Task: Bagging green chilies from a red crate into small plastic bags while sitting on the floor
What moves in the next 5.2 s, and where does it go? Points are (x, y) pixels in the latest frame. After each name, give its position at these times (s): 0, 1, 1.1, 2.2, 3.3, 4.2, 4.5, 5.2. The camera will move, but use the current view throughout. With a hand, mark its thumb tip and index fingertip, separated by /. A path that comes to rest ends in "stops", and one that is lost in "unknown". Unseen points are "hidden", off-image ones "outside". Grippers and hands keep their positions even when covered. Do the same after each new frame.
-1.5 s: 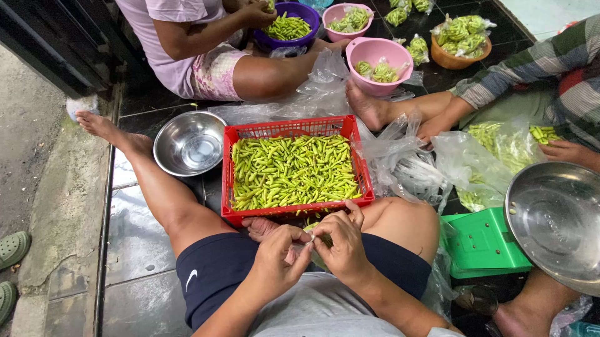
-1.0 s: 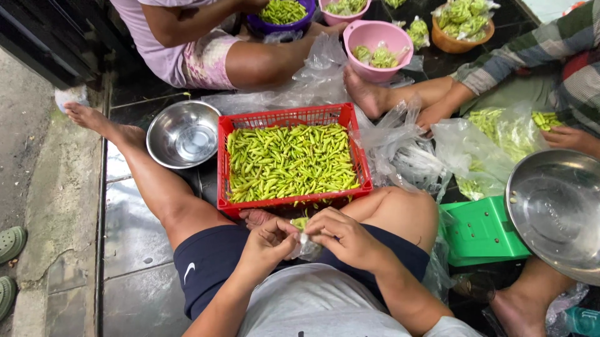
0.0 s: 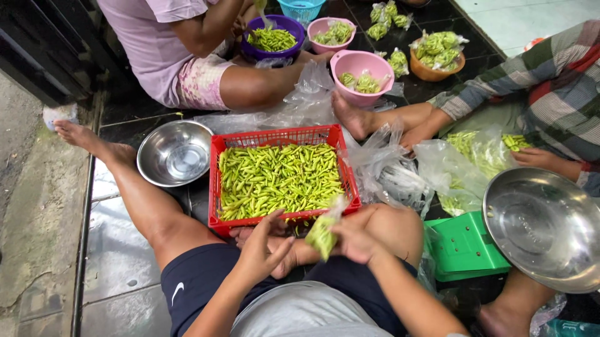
small clear plastic bag: hidden (384, 164) (377, 172) (297, 202) (282, 180) (299, 188) (287, 213) (316, 216)
left hand: (292, 241)/(282, 210) (281, 247)/(281, 237) (283, 245)/(283, 235) (287, 231)/(282, 233) (300, 215)/(306, 206) (312, 230)/(305, 227) (311, 236)/(299, 238) (309, 237)/(304, 236)
right hand: (328, 229)/(320, 224) (375, 161)/(373, 155) (386, 168)/(381, 162) (323, 220)/(339, 205) (320, 238)/(312, 229) (312, 232)/(315, 234) (312, 234)/(312, 232) (319, 225)/(313, 226)

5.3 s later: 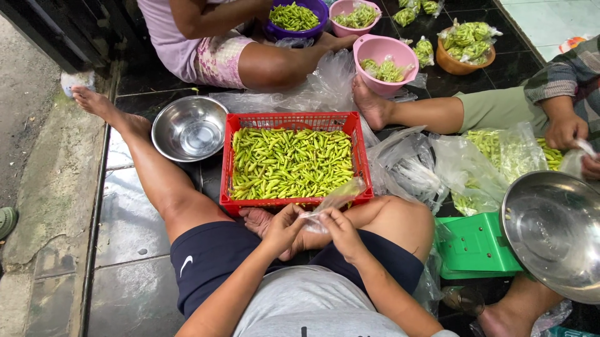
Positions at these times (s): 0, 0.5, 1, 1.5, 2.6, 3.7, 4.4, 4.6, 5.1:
small clear plastic bag: (333, 203) (322, 198) (325, 201) (323, 208) (314, 212) (273, 159) (279, 162) (280, 161) (283, 164)
left hand: (308, 217)/(306, 215) (310, 222)/(309, 217) (307, 219)/(304, 216) (313, 223)/(310, 217) (309, 222)/(305, 218) (288, 164)/(268, 148) (291, 165)/(275, 149) (292, 166)/(277, 151) (294, 173)/(279, 154)
right hand: (323, 214)/(317, 216) (323, 223)/(321, 223) (315, 227)/(318, 219) (319, 211)/(314, 218) (318, 221)/(319, 197) (331, 152)/(332, 141) (304, 166)/(320, 140) (303, 166)/(319, 143) (298, 179)/(308, 171)

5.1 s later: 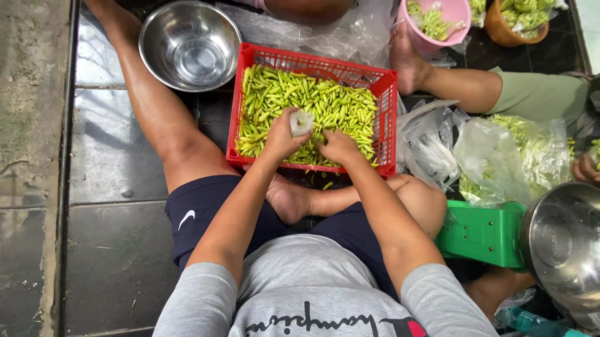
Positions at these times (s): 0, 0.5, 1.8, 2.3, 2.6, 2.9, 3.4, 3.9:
handful of green chilies: (321, 139) (333, 130) (299, 123) hidden hidden hidden hidden hidden
handful of green chilies: hidden hidden hidden hidden hidden hidden (320, 139) (305, 122)
left hand: (311, 136)/(297, 110) (316, 141)/(304, 114) (313, 140)/(300, 109) (310, 134)/(290, 102) (309, 131)/(288, 100) (310, 138)/(293, 105) (309, 139)/(292, 110) (307, 137)/(297, 117)
right hand: (311, 141)/(321, 132) (329, 143)/(327, 131) (304, 129)/(293, 106) (311, 117)/(305, 103) (295, 167)/(307, 134) (293, 161)/(306, 135) (315, 150)/(312, 139) (306, 133)/(297, 118)

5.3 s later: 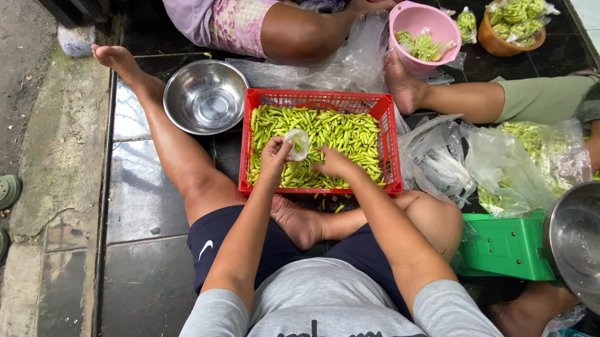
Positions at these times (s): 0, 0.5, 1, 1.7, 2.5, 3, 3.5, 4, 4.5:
small clear plastic bag: (296, 145) (298, 147) (297, 144) (298, 146) (316, 150) (301, 163) (324, 184) (316, 196) (313, 195)
handful of green chilies: hidden (316, 172) (312, 140) hidden hidden hidden hidden hidden hidden
left hand: (292, 140)/(288, 141) (291, 143)/(288, 141) (290, 141)/(286, 139) (288, 138)/(287, 138) (303, 122)/(299, 122) (310, 122)/(307, 121) (326, 206)/(322, 183) (308, 216)/(308, 211) (306, 210)/(309, 211)
right hand: (306, 166)/(317, 151) (315, 181)/(311, 168) (312, 142)/(307, 133) (310, 141)/(309, 134) (330, 117)/(336, 107) (313, 156)/(340, 113) (318, 179)/(317, 182) (420, 186)/(415, 180) (404, 185)/(400, 177)

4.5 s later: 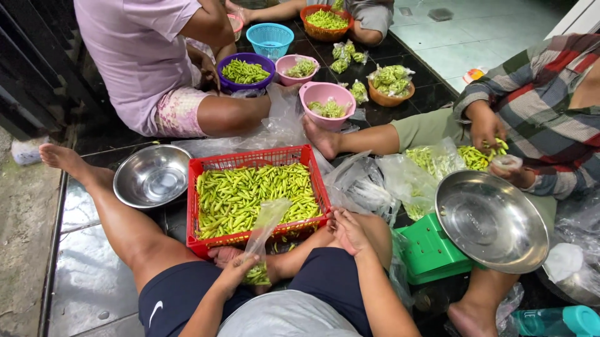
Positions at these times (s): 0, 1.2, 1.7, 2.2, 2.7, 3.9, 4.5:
small clear plastic bag: (262, 242) (276, 229) (271, 184) (238, 199) (274, 234) (263, 226) (261, 223)
left hand: (259, 257)/(262, 258) (273, 244)/(276, 253) (244, 201)/(273, 217) (212, 193)/(231, 190) (271, 242)/(276, 206) (263, 216)/(261, 196) (258, 212)/(256, 205)
right hand: (336, 212)/(332, 207) (286, 247)/(282, 226) (246, 196)/(250, 204) (265, 199)/(255, 203) (261, 223)/(261, 220) (260, 218)/(258, 196) (263, 215)/(266, 210)

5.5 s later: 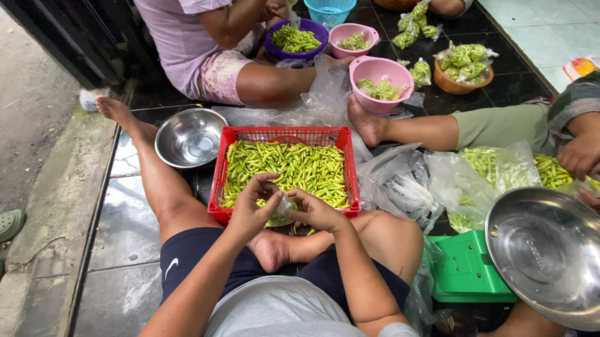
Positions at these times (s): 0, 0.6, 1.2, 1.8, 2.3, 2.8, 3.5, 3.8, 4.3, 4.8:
small clear plastic bag: (280, 211) (374, 110) (381, 90) hidden hidden hidden hidden hidden hidden hidden
small clear plastic bag: hidden hidden hidden (314, 190) (296, 183) (292, 162) (294, 198) (292, 198) (292, 193) (291, 193)
left hand: (282, 195)/(277, 176) (266, 214)/(259, 196) (277, 224)/(276, 211) (277, 187)/(300, 191) (241, 176)/(273, 168) (256, 167)/(235, 161) (291, 199)/(292, 208) (284, 200)/(284, 205) (285, 198)/(287, 203) (299, 210)/(295, 209)
right hand: (287, 214)/(281, 200) (395, 114)/(387, 117) (377, 174)/(379, 174) (354, 218)/(351, 204) (335, 239)/(332, 238) (330, 208)/(333, 202) (319, 193)/(318, 195) (301, 205)/(304, 202) (312, 197)/(314, 194) (299, 208)/(310, 189)

